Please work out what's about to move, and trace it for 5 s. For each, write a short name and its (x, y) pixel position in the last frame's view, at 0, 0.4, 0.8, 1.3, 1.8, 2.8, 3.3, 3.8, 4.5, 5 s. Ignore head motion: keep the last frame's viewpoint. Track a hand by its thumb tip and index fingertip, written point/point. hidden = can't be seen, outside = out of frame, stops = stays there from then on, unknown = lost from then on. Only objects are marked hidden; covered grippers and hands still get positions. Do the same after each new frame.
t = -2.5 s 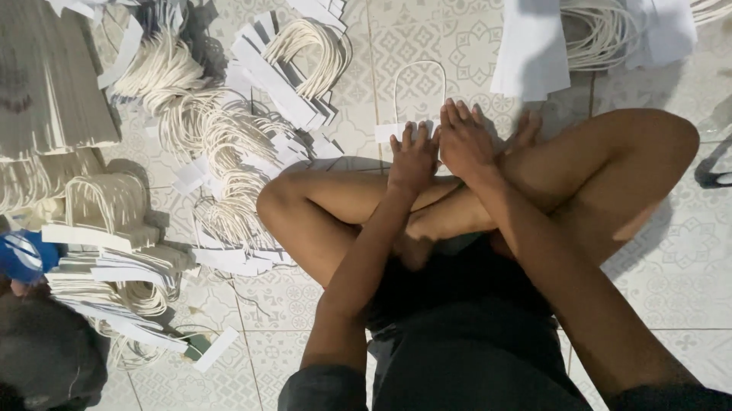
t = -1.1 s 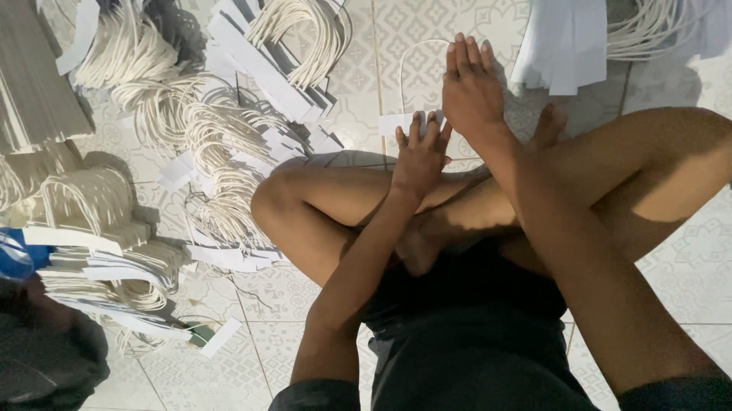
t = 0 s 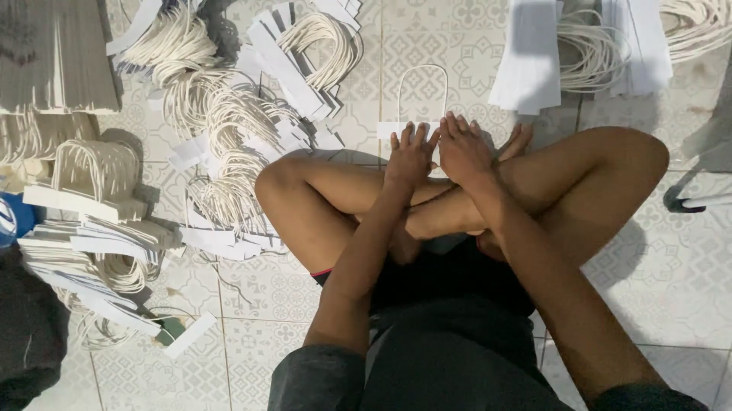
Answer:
right hand: (439, 140)/(444, 118) (439, 140)/(443, 119) (437, 139)/(444, 117) (438, 124)/(444, 105) (443, 97)/(446, 74) (443, 103)/(447, 76) (440, 138)/(445, 117) (440, 147)/(445, 127) (438, 137)/(444, 118) (437, 94)/(444, 73)

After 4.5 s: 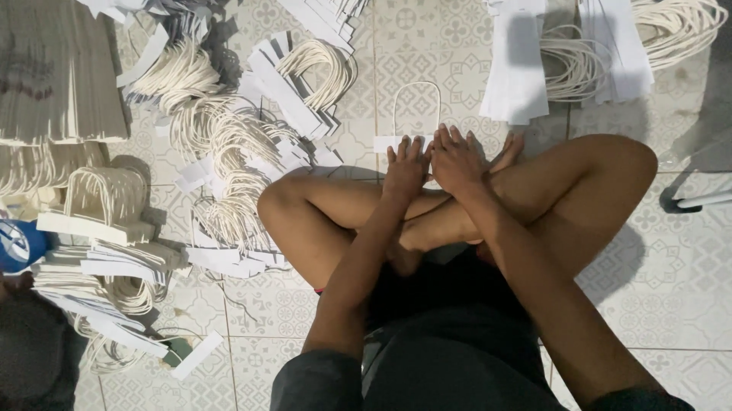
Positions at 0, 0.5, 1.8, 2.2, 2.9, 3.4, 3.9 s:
white paper bag handle with cord loop: (415, 128) (415, 128) (415, 128) (415, 128) (415, 128) (415, 128) (402, 141)
left hand: (430, 177)/(430, 146) (432, 176)/(431, 144) (429, 183)/(429, 156) (423, 188)/(427, 159) (421, 195)/(427, 172) (380, 179)/(379, 150) (375, 172)/(373, 151)
right hand: (431, 149)/(436, 131) (428, 109)/(433, 89) (427, 142)/(430, 119) (427, 170)/(428, 147) (433, 186)/(432, 161) (428, 182)/(427, 156) (426, 171)/(424, 148)

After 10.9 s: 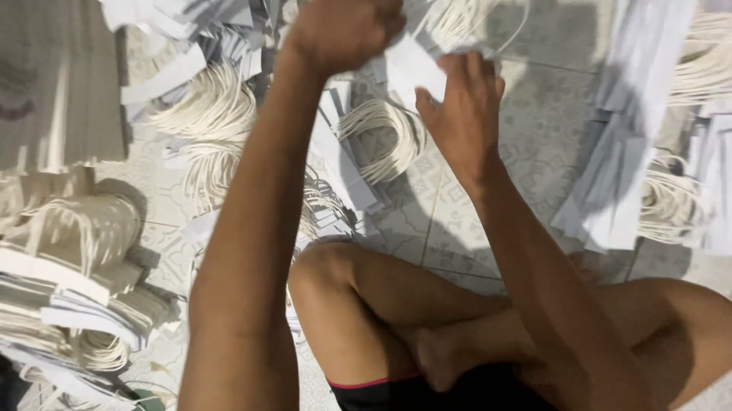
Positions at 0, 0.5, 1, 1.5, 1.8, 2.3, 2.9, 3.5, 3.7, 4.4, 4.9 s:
white paper bag handle with cord loop: (440, 55) (473, 186) (458, 212) (464, 212) (461, 207) (462, 199) stops
left hand: (388, 17)/(383, 22) (422, 204)/(427, 184) (418, 230)/(423, 212) (419, 229)/(428, 215) (411, 226)/(418, 212) (413, 215)/(419, 205) (407, 214)/(409, 204) (408, 216)/(410, 207) (412, 218)/(413, 210) (416, 215)/(415, 202) (420, 222)/(420, 210)
right hand: (423, 90)/(439, 66) (476, 225)/(480, 203) (458, 240)/(457, 231) (463, 236)/(462, 230) (462, 232)/(460, 227) (430, 238)/(433, 213) (419, 231)/(425, 202) (465, 224)/(477, 198) (467, 221)/(480, 196) (472, 224)/(485, 200) (471, 226)/(484, 201)

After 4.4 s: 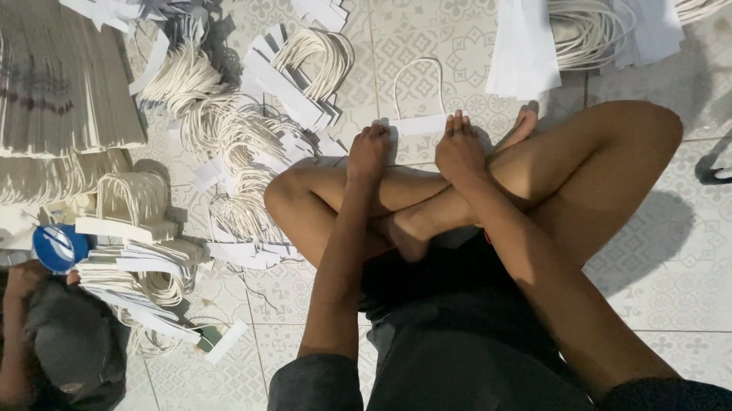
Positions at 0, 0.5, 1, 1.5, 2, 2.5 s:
left hand: (388, 144)/(386, 133) (391, 147)/(388, 137) (392, 150)/(388, 133) (399, 150)/(395, 130) (399, 130)/(396, 129) (398, 144)/(398, 133)
right hand: (443, 141)/(452, 117) (444, 143)/(452, 118) (443, 140)/(453, 116) (422, 140)/(415, 118) (408, 149)/(401, 124) (418, 150)/(417, 125)

